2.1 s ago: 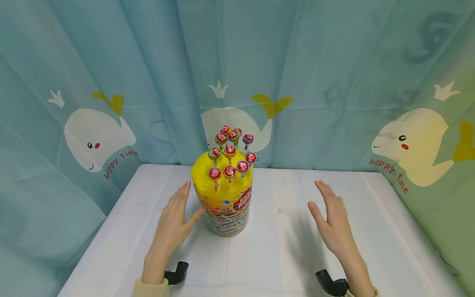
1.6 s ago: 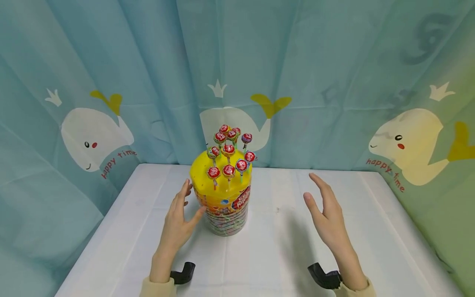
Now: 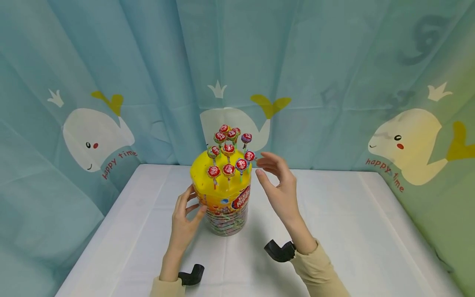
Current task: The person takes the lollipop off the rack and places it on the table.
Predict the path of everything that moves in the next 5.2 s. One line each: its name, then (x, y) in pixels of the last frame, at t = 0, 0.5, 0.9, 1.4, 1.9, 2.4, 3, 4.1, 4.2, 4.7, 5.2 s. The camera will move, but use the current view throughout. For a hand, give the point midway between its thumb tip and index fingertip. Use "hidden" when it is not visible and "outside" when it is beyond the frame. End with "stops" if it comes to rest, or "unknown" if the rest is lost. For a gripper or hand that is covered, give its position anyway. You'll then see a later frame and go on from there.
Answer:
blue lollipop: (249, 158) (249, 157) (250, 157) (251, 155) (254, 152) (261, 153) (270, 161) (272, 178) (272, 180) (271, 187) (269, 192)
right hand: (259, 162) (250, 159) (250, 160) (251, 158) (254, 155) (260, 156) (269, 165) (273, 184) (272, 186) (273, 193) (274, 195)

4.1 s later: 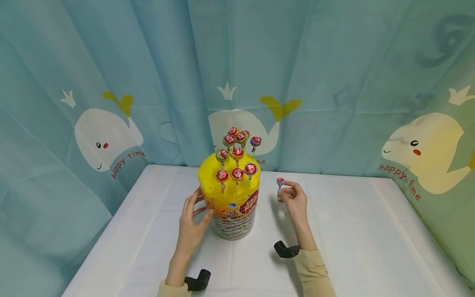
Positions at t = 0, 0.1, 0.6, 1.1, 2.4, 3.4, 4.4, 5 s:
blue lollipop: (281, 182) (280, 184) (279, 191) (277, 197) stops
right hand: (281, 188) (281, 190) (281, 197) (282, 199) (282, 197) (278, 183) (252, 177) (251, 175)

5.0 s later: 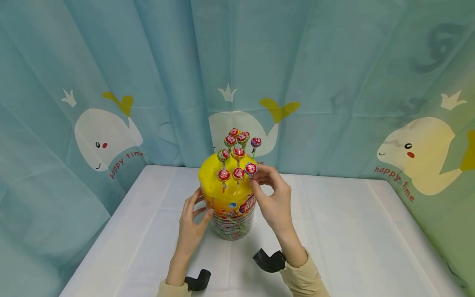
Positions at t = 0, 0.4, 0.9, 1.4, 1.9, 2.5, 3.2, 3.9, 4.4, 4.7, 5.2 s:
blue lollipop: (251, 170) (252, 167) (267, 163) (282, 171) (285, 176) (287, 184) (286, 194) (283, 199) stops
right hand: (251, 175) (252, 172) (266, 168) (280, 177) (285, 182) (288, 190) (289, 199) (290, 202) (289, 204) (289, 204) (290, 199)

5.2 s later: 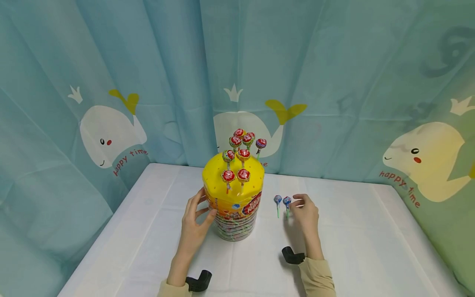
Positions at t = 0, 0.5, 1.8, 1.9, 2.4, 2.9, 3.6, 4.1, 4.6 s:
orange lollipop: (243, 177) (243, 177) (243, 177) (243, 177) (243, 177) (243, 175) (250, 170) (262, 171) (277, 177)
right hand: (293, 201) (290, 194) (260, 183) (256, 184) (246, 182) (244, 182) (246, 178) (260, 177) (275, 184)

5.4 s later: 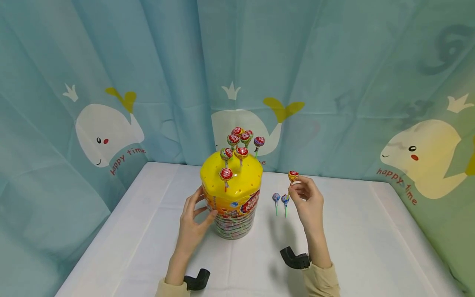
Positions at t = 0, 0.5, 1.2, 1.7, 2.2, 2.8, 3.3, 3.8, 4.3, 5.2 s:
orange lollipop: (293, 177) (297, 183) (296, 193) (297, 197) (295, 199) stops
right hand: (292, 184) (297, 190) (298, 200) (300, 204) (300, 207) (300, 208) (300, 203) (292, 193) (279, 185) (248, 165)

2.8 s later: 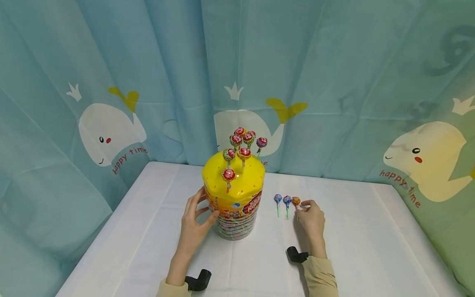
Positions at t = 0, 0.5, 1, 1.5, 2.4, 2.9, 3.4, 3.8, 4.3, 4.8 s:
orange lollipop: (245, 153) (245, 153) (245, 153) (245, 153) (245, 153) (244, 155) (244, 155) (248, 151) (272, 164) (299, 179)
right hand: (302, 209) (302, 204) (294, 195) (281, 186) (250, 166) (246, 162) (245, 163) (248, 159) (270, 170) (296, 185)

